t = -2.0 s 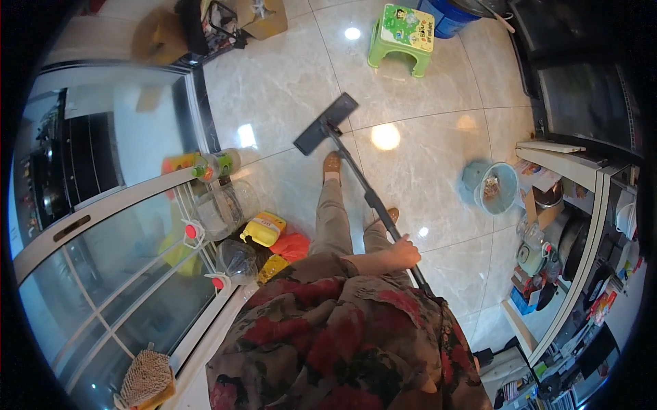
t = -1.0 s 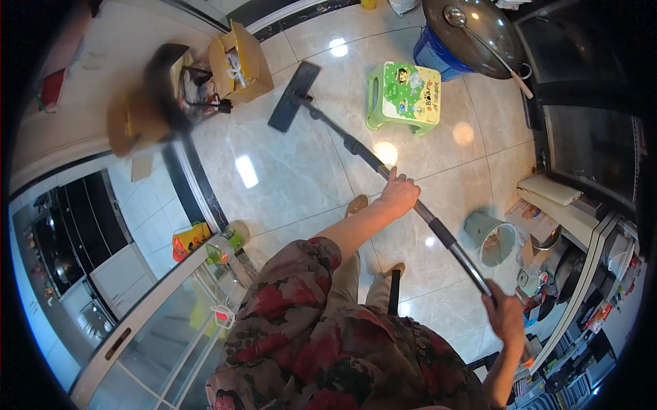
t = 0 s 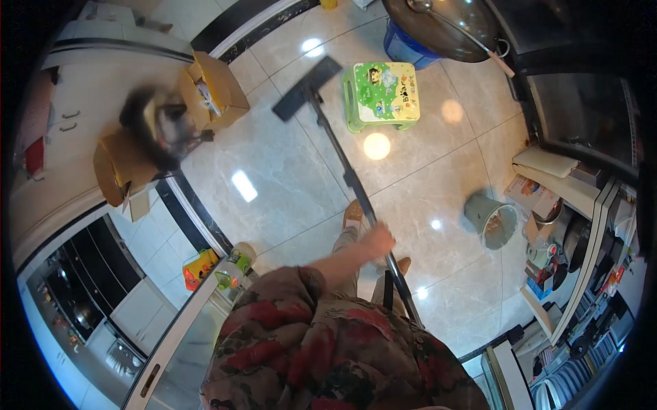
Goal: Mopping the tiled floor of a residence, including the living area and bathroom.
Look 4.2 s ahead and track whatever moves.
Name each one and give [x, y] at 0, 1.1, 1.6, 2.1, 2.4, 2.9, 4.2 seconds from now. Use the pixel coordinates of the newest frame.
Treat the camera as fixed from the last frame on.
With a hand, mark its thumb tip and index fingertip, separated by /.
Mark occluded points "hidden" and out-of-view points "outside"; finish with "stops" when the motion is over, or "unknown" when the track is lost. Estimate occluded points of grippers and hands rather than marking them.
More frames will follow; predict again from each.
flat mop with long metal handle: [368, 210] [429, 237] [408, 215] [378, 183] [399, 274] [402, 274] [342, 251]
left hand: [386, 245]/[384, 244] [438, 262]/[437, 261] [417, 244]/[416, 243] [385, 207]/[382, 206] [408, 303]/[407, 300] [413, 300]/[411, 298] [337, 233]/[338, 230]
right hand: [419, 334]/[425, 321] [473, 349]/[479, 340] [446, 340]/[449, 333] [416, 307]/[420, 297] [433, 360]/[436, 351] [444, 361]/[449, 351] [404, 316]/[407, 302]

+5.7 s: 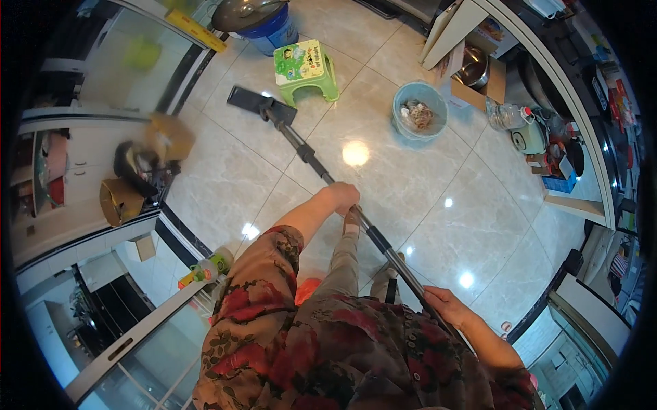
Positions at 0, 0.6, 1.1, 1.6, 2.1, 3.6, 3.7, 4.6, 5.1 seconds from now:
flat mop with long metal handle: [326, 177] [351, 128] [386, 216] [371, 174] [339, 176] [358, 164] [378, 194] [335, 217] [397, 265]
small green plastic stool: [304, 70] [337, 27] [345, 37] stops
left hand: [344, 209]/[343, 209] [370, 156]/[371, 156] [407, 253]/[405, 252] [398, 206]/[399, 205] [367, 199]/[364, 197] [381, 190]/[389, 186] [407, 226]/[410, 225] [372, 227]/[370, 224] [459, 292]/[458, 290]
right hand: [425, 297]/[415, 296] [425, 256]/[423, 248] [453, 366]/[454, 358] [467, 299]/[472, 294] [433, 276]/[440, 269] [445, 265]/[447, 242] [466, 302]/[468, 279] [460, 293]/[458, 271] [541, 368]/[542, 350]

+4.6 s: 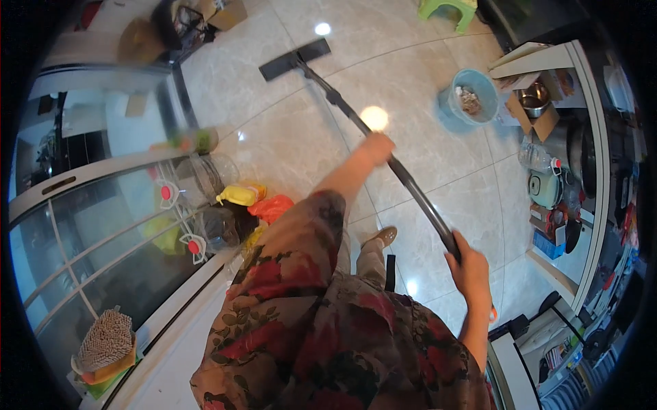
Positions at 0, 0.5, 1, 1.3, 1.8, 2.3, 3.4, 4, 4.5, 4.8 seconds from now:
flat mop with long metal handle: [362, 126] [402, 205] [304, 142] [366, 209] [390, 236] [302, 197] [300, 197] [437, 260] [413, 297] [451, 275]
left hand: [386, 162]/[385, 159] [448, 269]/[447, 266] [333, 159]/[338, 151] [395, 226]/[400, 221] [420, 249]/[420, 246] [353, 193]/[352, 189] [335, 200]/[336, 192] [479, 259]/[480, 254] [452, 280]/[454, 275] [484, 285]/[489, 280]
right hand: [451, 268]/[460, 244] [510, 386]/[519, 364] [428, 234]/[424, 202] [479, 321]/[482, 295] [495, 339]/[500, 321] [453, 300]/[445, 271] [415, 288]/[405, 261] [550, 343]/[550, 323] [533, 366]/[531, 348] [534, 382]/[540, 363]

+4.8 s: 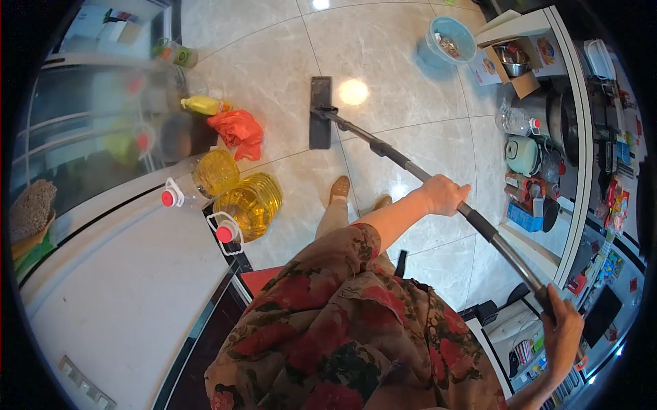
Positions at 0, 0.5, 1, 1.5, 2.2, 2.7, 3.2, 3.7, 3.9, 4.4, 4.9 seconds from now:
flat mop with long metal handle: [417, 172] [364, 108] [386, 229] [399, 234] [396, 218] [396, 217] [408, 244] [439, 279] [414, 291] [346, 299] [337, 290]
left hand: [458, 201]/[464, 194] [379, 135]/[379, 135] [393, 270]/[389, 269] [408, 264]/[406, 261] [414, 261]/[410, 259] [423, 254]/[420, 248] [416, 261]/[418, 256] [469, 291]/[465, 288] [451, 285]/[445, 285] [343, 281]/[342, 276] [367, 268]/[368, 262]
right hand: [549, 321]/[554, 288] [413, 252]/[422, 231] [397, 355]/[401, 348] [445, 358]/[457, 344] [464, 366]/[473, 345] [479, 331]/[487, 312] [466, 337]/[470, 325] [519, 364]/[524, 350] [520, 355]/[522, 339] [431, 330]/[423, 320] [458, 334]/[446, 321]

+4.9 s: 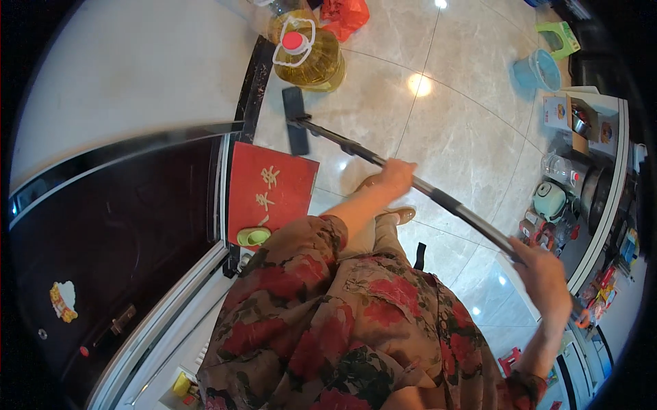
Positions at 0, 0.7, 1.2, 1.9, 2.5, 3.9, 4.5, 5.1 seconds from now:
flat mop with long metal handle: [380, 162] [426, 203] [434, 237] [448, 280] [493, 246] [456, 172] [425, 253] [475, 237]
left hand: [408, 176]/[412, 170] [453, 235]/[458, 227] [445, 253]/[451, 245] [444, 264]/[445, 259] [491, 258]/[489, 254] [438, 192]/[435, 190] [408, 281]/[403, 280] [456, 270]/[462, 265]
right hand: [519, 268]/[516, 239] [537, 361]/[548, 334] [499, 351]/[504, 335] [503, 345]/[506, 330] [518, 363]/[528, 350] [407, 294]/[422, 282] [378, 375]/[391, 366] [466, 378]/[477, 365]

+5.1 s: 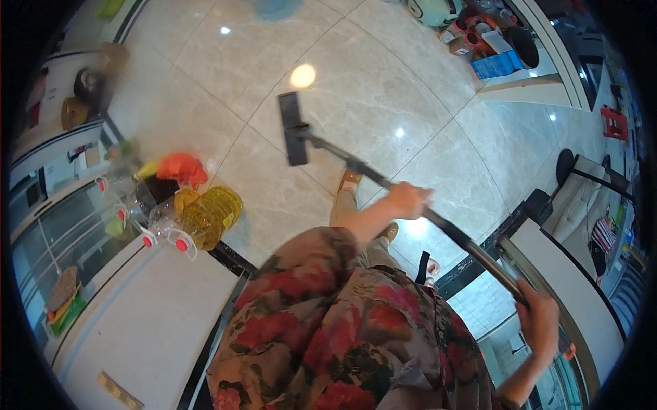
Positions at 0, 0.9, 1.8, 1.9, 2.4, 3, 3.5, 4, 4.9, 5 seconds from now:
flat mop with long metal handle: [384, 182] [355, 156] [374, 266] [371, 260] [434, 279] [471, 250] [446, 252] [432, 327] [489, 315] [488, 317]
left hand: [427, 205]/[429, 192] [366, 186]/[363, 187] [363, 261]/[370, 257] [360, 258]/[366, 253] [404, 261]/[418, 249] [443, 263]/[450, 259] [414, 255]/[415, 256] [408, 293]/[416, 292] [464, 316]/[467, 316] [462, 319]/[466, 319]
right hand: [521, 308]/[523, 283] [400, 295]/[407, 279] [427, 402]/[426, 391] [426, 389]/[427, 374] [500, 382]/[494, 381] outside/[480, 409] [442, 395]/[439, 393] outside outside outside

